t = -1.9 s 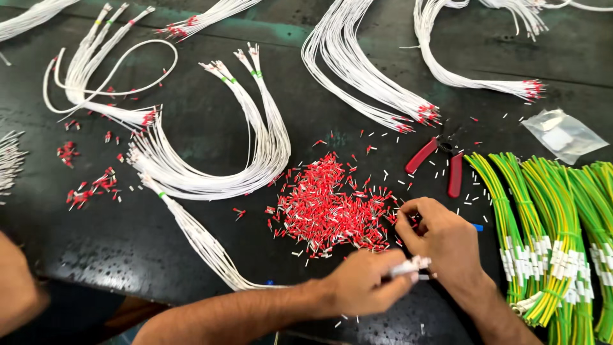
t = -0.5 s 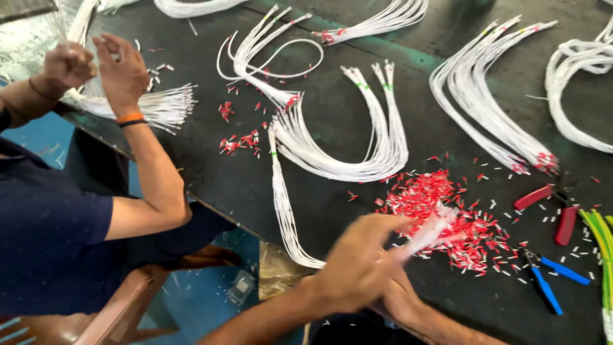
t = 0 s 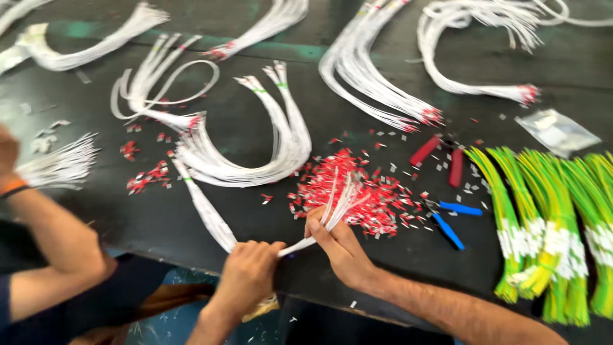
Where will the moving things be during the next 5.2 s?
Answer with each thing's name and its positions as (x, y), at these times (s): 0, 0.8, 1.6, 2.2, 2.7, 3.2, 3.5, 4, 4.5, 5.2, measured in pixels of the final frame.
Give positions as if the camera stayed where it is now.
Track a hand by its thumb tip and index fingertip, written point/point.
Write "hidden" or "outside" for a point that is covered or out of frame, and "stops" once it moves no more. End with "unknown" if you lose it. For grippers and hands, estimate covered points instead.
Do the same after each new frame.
white wire bundle with green tape: (233, 246) (245, 252) (249, 260) (254, 253) (250, 241) (250, 238) (254, 247) (252, 254) stops
bunch of green-yellow wires with white labels: (548, 230) (548, 230) (548, 230) (576, 223) (591, 214) (607, 227) outside (604, 199) stops
blue-handled cutters: (444, 216) (444, 216) (444, 216) (444, 216) (444, 216) (444, 216) (444, 216) (448, 207) (470, 235) (470, 235)
red-handled wire stripper: (443, 153) (443, 153) (443, 153) (443, 153) (443, 153) (443, 153) (443, 153) (443, 153) (445, 150) (537, 134)
left hand: (276, 259)/(282, 246) (339, 243)/(338, 234) (375, 231)/(368, 250) (388, 244)/(389, 258) (387, 249)/(388, 265) (382, 247)/(386, 263) (384, 245)/(388, 262) (388, 244)/(391, 259) stops
right hand: (315, 223)/(312, 235) (347, 217)/(338, 229) (403, 203)/(358, 174) (502, 295)/(495, 265) (514, 248)/(526, 219) (533, 229)/(549, 196) (586, 231)/(605, 199) (448, 231)/(458, 203) (449, 170)/(471, 175) (548, 133)/(562, 123)

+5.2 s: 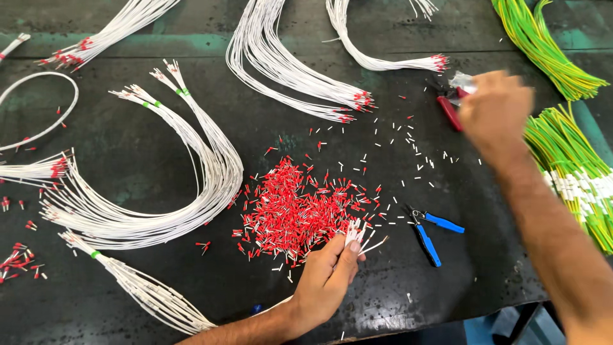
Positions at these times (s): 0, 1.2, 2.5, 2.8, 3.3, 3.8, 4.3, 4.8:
left hand: (353, 246)/(358, 261) (337, 232)/(345, 240) (338, 251)/(341, 245) (338, 248)/(337, 243) (338, 239)/(336, 238) (338, 242)/(338, 245) (339, 242)/(336, 247) (346, 256)/(344, 255)
right hand: (460, 99)/(469, 87) (357, 237)/(349, 215) (341, 207)/(336, 197) (341, 208)/(340, 197) (341, 201)/(338, 189) (361, 215)/(351, 207) (369, 232)/(364, 224) (390, 202)/(383, 185)

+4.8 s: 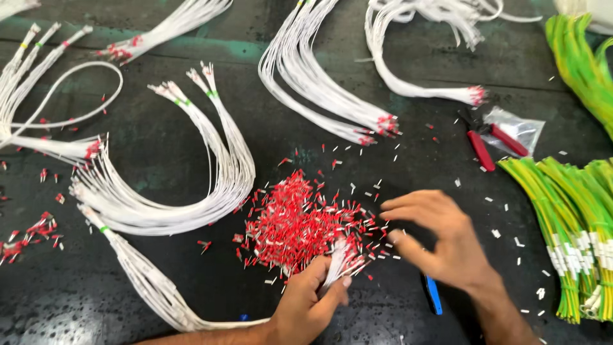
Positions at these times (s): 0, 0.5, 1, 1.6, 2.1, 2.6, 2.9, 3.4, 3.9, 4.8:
left hand: (346, 281)/(344, 279) (343, 286)/(347, 281) (346, 283)/(342, 287) (344, 276)/(341, 280) (345, 275)/(342, 280) (349, 280)/(348, 279) (350, 284)/(348, 285) (344, 270)/(340, 276) (329, 259)/(327, 265) (323, 250)/(323, 249)
right hand: (399, 234)/(393, 215) (364, 275)/(356, 265) (369, 266)/(371, 261) (394, 236)/(392, 240) (399, 272)/(403, 240) (375, 280)/(375, 271) (378, 269)/(381, 266) (454, 225)/(459, 208) (360, 242)/(352, 229) (370, 215)/(364, 203)

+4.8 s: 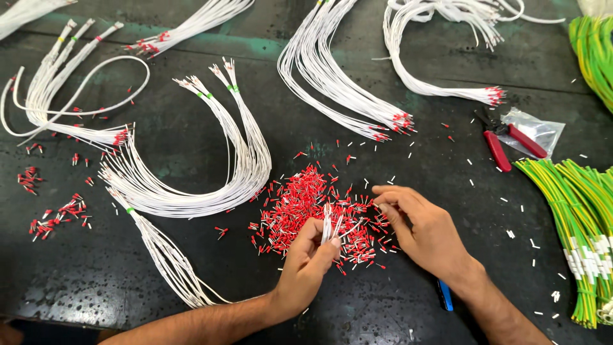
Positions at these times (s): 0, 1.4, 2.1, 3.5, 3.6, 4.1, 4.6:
right hand: (384, 209)/(378, 197) (377, 232)/(374, 206) (377, 244)/(378, 237) (376, 252)/(373, 241) (376, 246)/(375, 237) (390, 234)/(378, 224) (388, 237)/(381, 226)

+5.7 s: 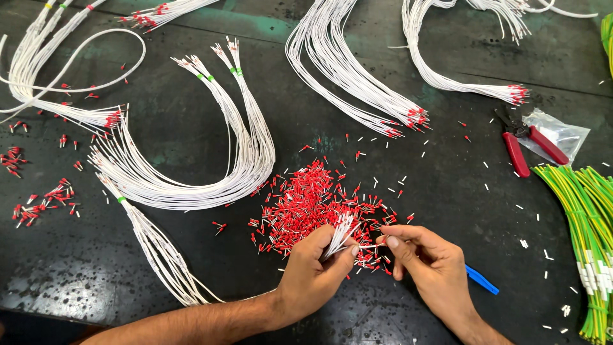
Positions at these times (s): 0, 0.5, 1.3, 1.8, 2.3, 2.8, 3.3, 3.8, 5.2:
left hand: (353, 253)/(351, 251) (351, 247)/(346, 249) (352, 254)/(351, 254) (344, 256)/(350, 262) (350, 258)/(355, 260) (352, 266)/(351, 259) (352, 265)/(353, 259) (349, 265)/(350, 259) (345, 250)/(354, 260)
right hand: (394, 243)/(385, 229) (392, 246)/(384, 232) (371, 261)/(377, 243) (374, 253)/(372, 241) (388, 241)/(386, 221) (392, 238)/(384, 232) (393, 240)/(387, 231) (387, 247)/(379, 239) (380, 241)/(384, 231)

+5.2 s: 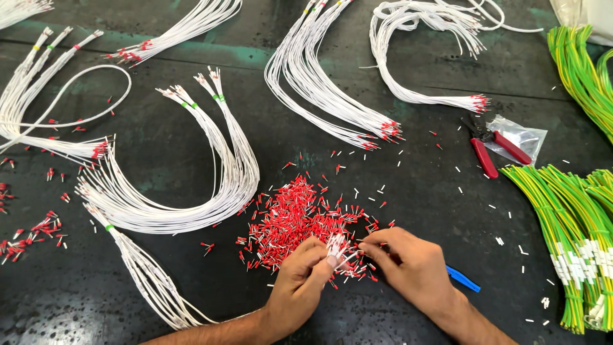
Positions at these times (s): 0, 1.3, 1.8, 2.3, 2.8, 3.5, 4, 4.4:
left hand: (332, 261)/(341, 270) (344, 263)/(343, 260) (343, 263)/(342, 262) (344, 262)/(341, 262) (344, 264)/(341, 262) (343, 262)/(341, 261) (338, 249)/(336, 242) (334, 256)/(336, 255)
right hand: (365, 250)/(368, 239) (384, 244)/(375, 234) (382, 247)/(376, 235) (380, 247)/(374, 235) (381, 244)/(372, 234) (376, 248)/(368, 245) (359, 243)/(369, 226) (355, 244)/(361, 238)

